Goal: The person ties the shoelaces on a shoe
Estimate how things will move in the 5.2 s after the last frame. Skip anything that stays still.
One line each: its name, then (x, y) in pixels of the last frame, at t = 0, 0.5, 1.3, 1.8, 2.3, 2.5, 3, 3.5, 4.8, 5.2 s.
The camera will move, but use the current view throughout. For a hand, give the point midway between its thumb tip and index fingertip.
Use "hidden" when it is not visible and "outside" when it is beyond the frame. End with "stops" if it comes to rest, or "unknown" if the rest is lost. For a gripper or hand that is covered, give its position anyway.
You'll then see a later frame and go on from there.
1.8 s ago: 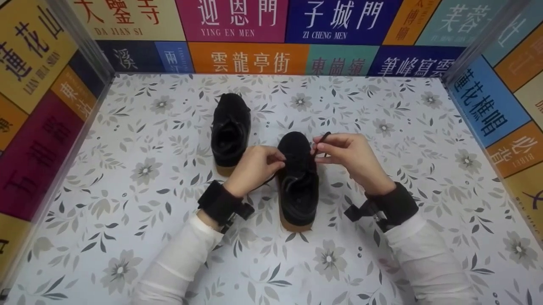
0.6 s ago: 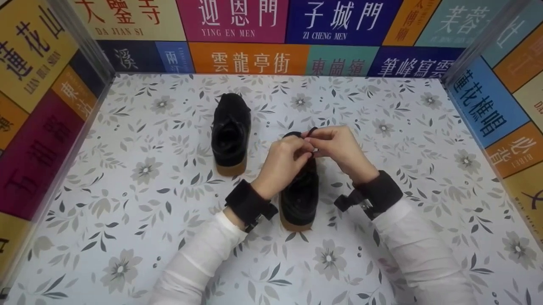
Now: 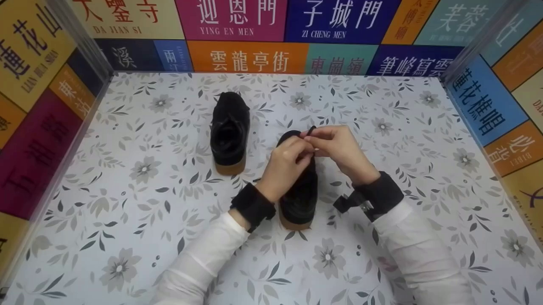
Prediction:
left hand: (315, 148) (312, 145) (309, 147) (308, 146) (307, 145) (304, 143) (285, 143) (265, 155) (262, 178) (292, 162)
right hand: (310, 135) (307, 136) (311, 153) stops

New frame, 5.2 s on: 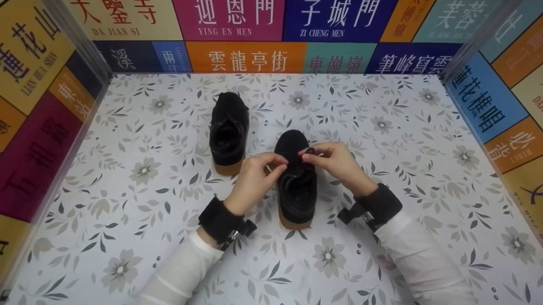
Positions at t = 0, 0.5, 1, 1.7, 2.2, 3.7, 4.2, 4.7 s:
left hand: (291, 161) (293, 160) (293, 151) (306, 145) (307, 145) (310, 155) stops

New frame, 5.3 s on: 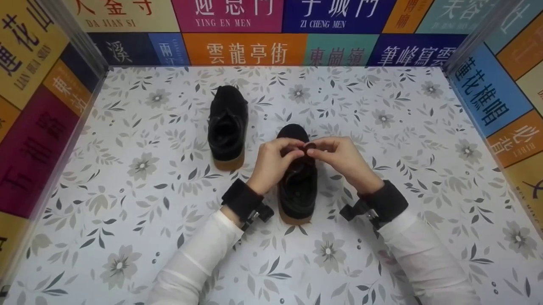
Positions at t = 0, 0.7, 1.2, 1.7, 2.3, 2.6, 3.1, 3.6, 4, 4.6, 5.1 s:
left hand: (310, 144) (310, 146) (310, 146) (308, 147) (307, 150) (309, 149) (309, 150) (313, 147) (312, 146) (302, 148) (295, 151)
right hand: (312, 145) (313, 145) (311, 152) (312, 151) (311, 151) (314, 150) (312, 152) (312, 151) (315, 150) (321, 153) (326, 156)

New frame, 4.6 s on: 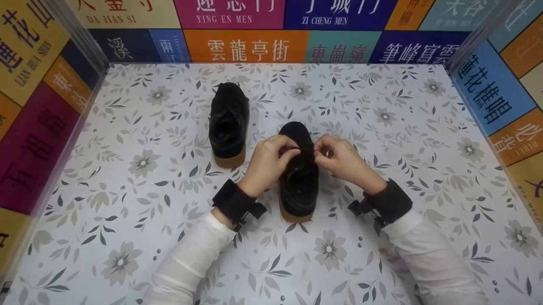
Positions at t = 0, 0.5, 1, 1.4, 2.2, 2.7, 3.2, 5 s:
black shoe with tan sole: (298, 172) (298, 173) (298, 172) (298, 172) (297, 172) (297, 171) (297, 171) (384, 126)
left hand: (303, 145) (296, 149) (287, 155) (282, 162) (283, 158) (286, 173) (290, 173) (386, 140)
right hand: (322, 151) (327, 153) (331, 155) (332, 158) (329, 156) (325, 169) (320, 168) unknown

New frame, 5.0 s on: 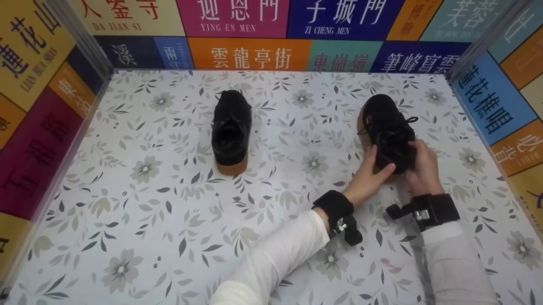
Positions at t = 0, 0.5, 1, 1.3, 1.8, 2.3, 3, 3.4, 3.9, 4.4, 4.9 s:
black shoe with tan sole: (232, 131) (232, 131) (232, 131) (232, 131) (232, 131) (231, 132) (232, 132) (233, 133) (254, 139) (285, 148) (302, 165)
left hand: (388, 150) (390, 154) (385, 151) (367, 135) (247, 92) (220, 116) (229, 127) (230, 129) (251, 133) (283, 141) (299, 156)

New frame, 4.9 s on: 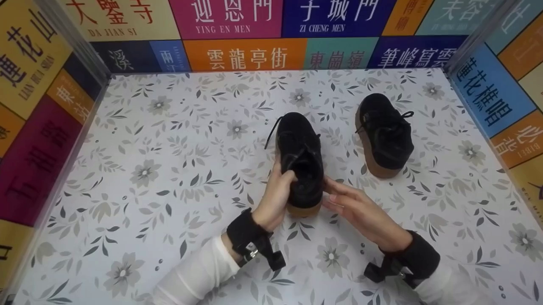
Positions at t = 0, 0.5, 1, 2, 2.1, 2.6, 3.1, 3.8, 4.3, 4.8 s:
black shoe with tan sole: (300, 164) (295, 173) (292, 179) stops
left hand: (296, 154) (290, 166) (287, 172) (286, 170) (286, 168) (295, 157) (296, 151) (295, 135) (298, 120) (307, 118)
right hand: (331, 184) (326, 194) (322, 200) (323, 193) (324, 190) (322, 166) (312, 145) (307, 134) (301, 133) (299, 140)

